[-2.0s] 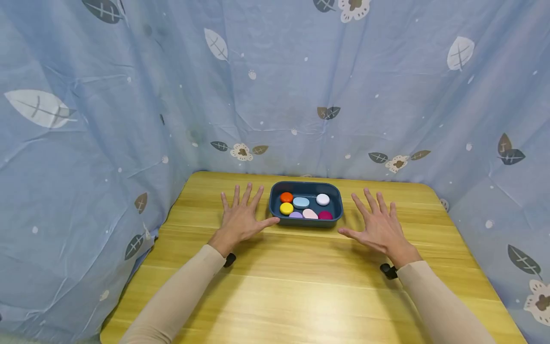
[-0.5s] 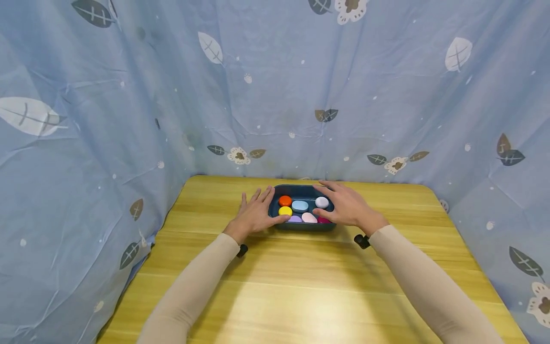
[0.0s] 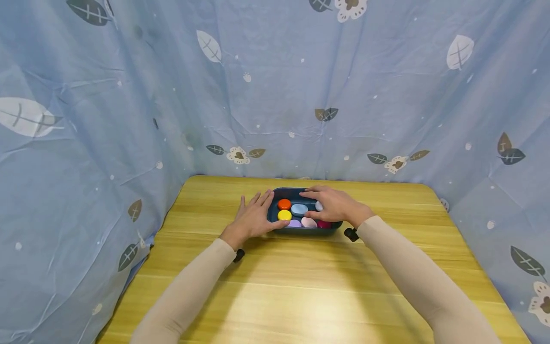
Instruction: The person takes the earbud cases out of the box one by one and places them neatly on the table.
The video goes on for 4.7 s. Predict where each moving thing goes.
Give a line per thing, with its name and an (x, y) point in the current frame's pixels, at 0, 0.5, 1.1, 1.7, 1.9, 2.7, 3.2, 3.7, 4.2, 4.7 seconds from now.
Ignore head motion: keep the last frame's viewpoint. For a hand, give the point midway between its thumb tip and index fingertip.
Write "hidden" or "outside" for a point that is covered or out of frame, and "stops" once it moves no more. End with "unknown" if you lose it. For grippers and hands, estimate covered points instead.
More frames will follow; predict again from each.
light blue earbud case: (299, 209) (299, 209) (299, 213) (298, 214) (299, 212) (328, 195) (352, 198) (353, 211) stops
right hand: (300, 206) (292, 213) (293, 215) (292, 215) (293, 214) (323, 196) (347, 198) (349, 210) (350, 214) (337, 201)

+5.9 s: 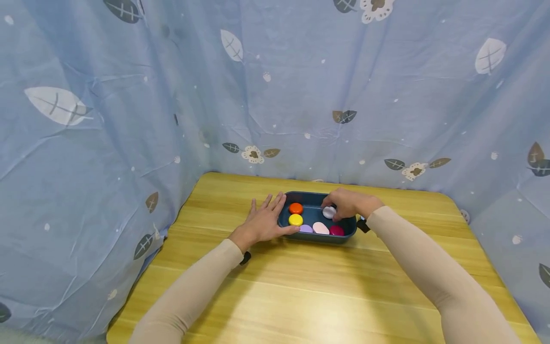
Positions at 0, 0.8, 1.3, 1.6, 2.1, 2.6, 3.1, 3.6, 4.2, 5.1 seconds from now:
white earbud case: (329, 212) (320, 213) (320, 211) (326, 203) (361, 201) (389, 215) (390, 222) stops
right hand: (324, 216) (314, 218) (315, 214) (322, 206) (356, 205) (383, 217) (385, 224) (373, 211) (330, 217) (315, 232)

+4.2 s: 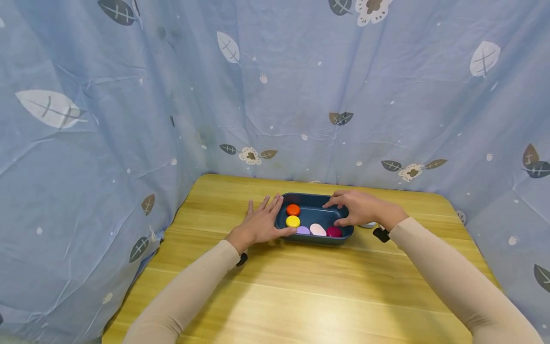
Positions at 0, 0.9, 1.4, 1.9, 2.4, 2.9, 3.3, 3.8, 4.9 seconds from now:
pale pink earbud case: (318, 230) (316, 230) (315, 223) (330, 204) (369, 202) (404, 213) (409, 224) (408, 225) hidden
right hand: (327, 218) (312, 233) (309, 226) (326, 206) (364, 203) (399, 214) (407, 222) (407, 225) (351, 201)

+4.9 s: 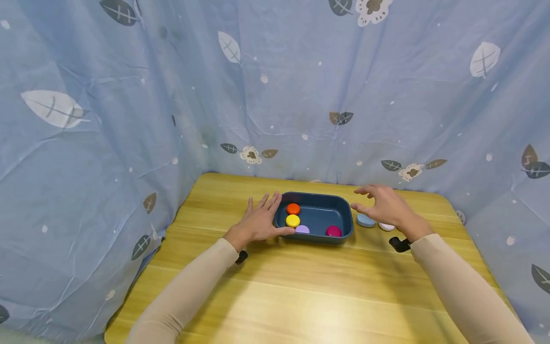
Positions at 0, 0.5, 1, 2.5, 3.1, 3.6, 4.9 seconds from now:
orange earbud case: (293, 209) (293, 209) (293, 209) (313, 208) (348, 211) (368, 227) (368, 239)
right hand: (351, 200) (315, 207) (295, 212) (309, 212) (344, 215) (364, 230) (363, 228)

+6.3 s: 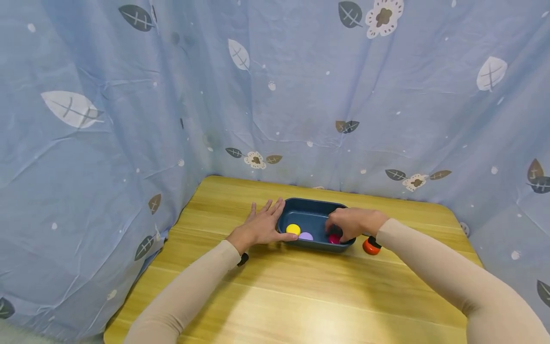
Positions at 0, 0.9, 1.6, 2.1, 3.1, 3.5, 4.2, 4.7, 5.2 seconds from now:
magenta earbud case: (334, 239) (319, 229) (316, 221) (345, 218) (397, 248) stops
right hand: (331, 240) (313, 233) (311, 224) (340, 222) (391, 251) (389, 252) (374, 229) (330, 219) (306, 229)

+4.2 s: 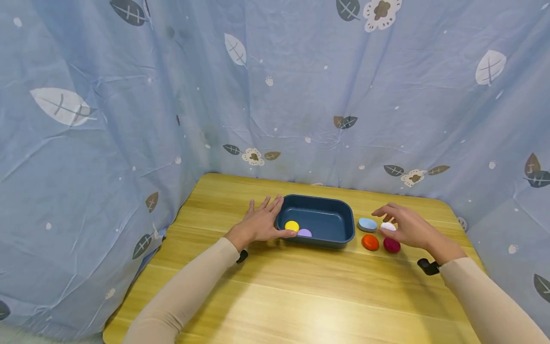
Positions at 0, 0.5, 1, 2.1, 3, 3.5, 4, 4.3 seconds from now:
lavender earbud case: (304, 233) (304, 233) (304, 233) (304, 227) (359, 222) (401, 236) (417, 246) (417, 248)
right hand: (373, 225) (328, 215) (304, 226) (300, 230) (356, 224) (398, 240) (411, 249) (412, 252)

